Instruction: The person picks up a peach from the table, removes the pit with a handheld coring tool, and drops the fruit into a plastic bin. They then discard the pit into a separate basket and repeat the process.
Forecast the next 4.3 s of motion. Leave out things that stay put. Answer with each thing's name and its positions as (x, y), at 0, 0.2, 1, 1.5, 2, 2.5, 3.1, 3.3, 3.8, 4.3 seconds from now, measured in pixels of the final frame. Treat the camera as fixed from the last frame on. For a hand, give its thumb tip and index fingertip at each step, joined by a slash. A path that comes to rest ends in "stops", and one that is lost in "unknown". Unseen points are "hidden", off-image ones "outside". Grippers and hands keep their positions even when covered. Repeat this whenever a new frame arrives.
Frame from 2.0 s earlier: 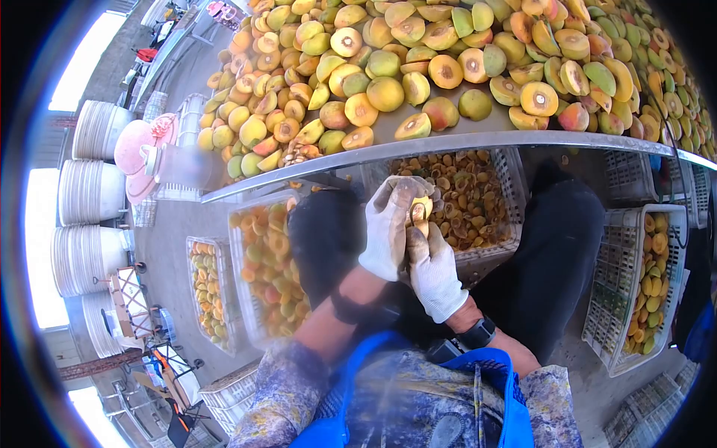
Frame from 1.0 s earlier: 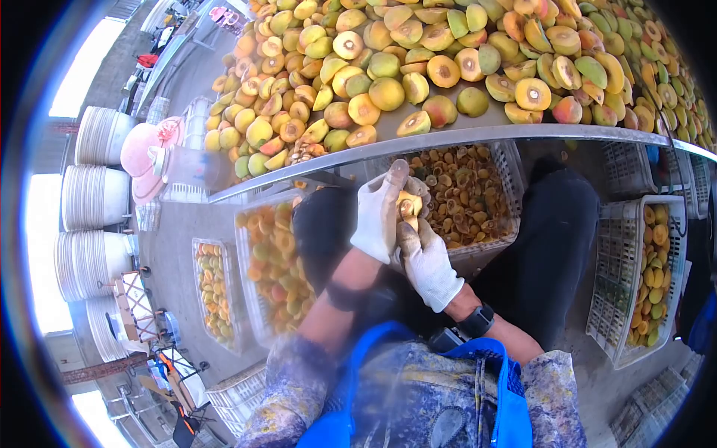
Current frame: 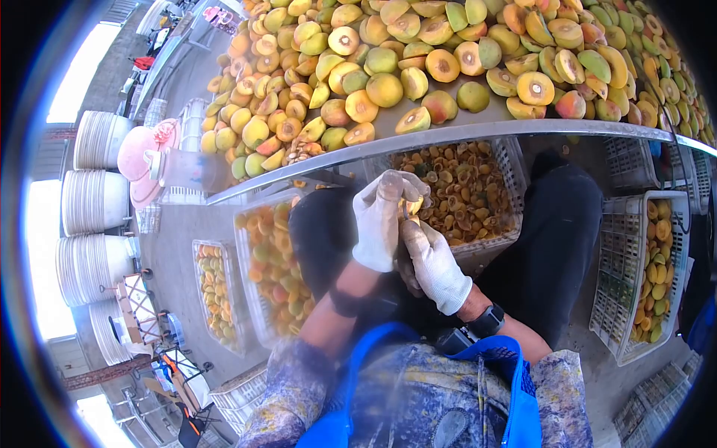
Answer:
wooden-handled coring tool: (410, 222) (409, 227) (414, 225) (410, 228) (420, 251) (410, 264) (389, 307) (382, 306) (385, 276) (419, 245)
yellow peach half: (411, 206) (413, 204) (417, 208) (416, 208) (424, 218) (397, 241) (368, 296) (358, 290) (364, 234) (276, 321)
left hand: (391, 175)/(413, 201) (396, 178)/(416, 201) (412, 169)/(423, 198) (407, 163)/(421, 197) (424, 187)/(433, 197) (395, 198)/(408, 231) (352, 264)/(382, 287) (340, 265)/(379, 277) (329, 195)/(358, 213) (281, 320)/(281, 316)
right hand: (410, 218)/(400, 244) (421, 210)/(408, 248) (410, 218)/(401, 244) (413, 219)/(408, 255) (426, 221)/(418, 264) (418, 238)/(415, 278) (397, 286)/(387, 322) (393, 278)/(378, 324) (392, 262)/(396, 293) (427, 223)/(413, 250)

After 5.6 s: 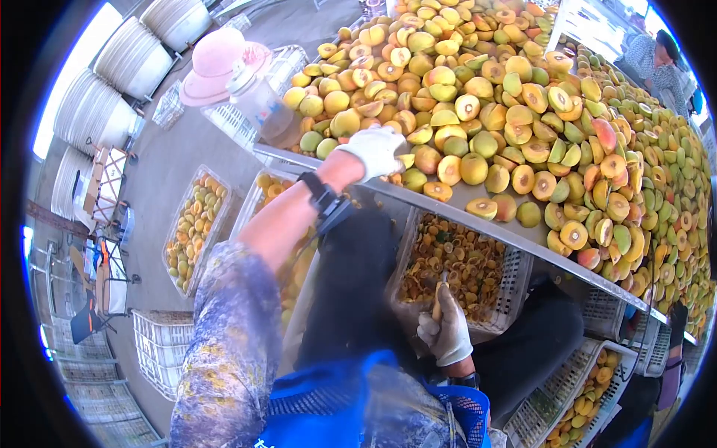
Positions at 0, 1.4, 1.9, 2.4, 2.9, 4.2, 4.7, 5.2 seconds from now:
wooden-handled coring tool: (439, 296) (477, 280) (456, 279) (448, 285) (445, 288) (451, 309) (453, 328) (459, 306)
yellow peach half: hidden (451, 257) (460, 267) (458, 273) (459, 277) (463, 286) (466, 304) (323, 231)
left hand: (399, 163)/(396, 147) (459, 237)/(467, 244) (470, 246)/(476, 256) (472, 247)/(473, 262) (472, 256)/(470, 268) (483, 262)/(469, 284) (485, 269)/(475, 300) (332, 230)/(333, 210)
right hand: (448, 286)/(429, 284) (477, 283)/(462, 281) (448, 284)/(443, 282) (441, 287)/(443, 280) (440, 290)/(433, 286) (461, 293)/(444, 322) (466, 317)/(455, 346) (473, 299)/(454, 294)

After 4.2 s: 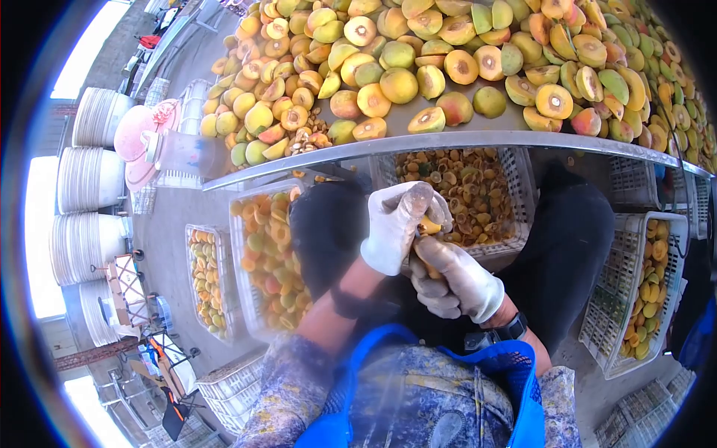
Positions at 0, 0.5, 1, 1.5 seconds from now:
wooden-handled coring tool: (426, 259) (431, 284) (445, 246) (422, 238)
yellow peach half: (429, 225) (430, 257) (256, 241) hidden
left hand: (426, 188)/(435, 220) (416, 200)/(439, 241) (261, 234)/(252, 215) (354, 109)/(347, 84)
right hand: (428, 235)/(426, 277) (441, 266)/(444, 305) (459, 231)/(430, 236) (433, 225)/(408, 222)

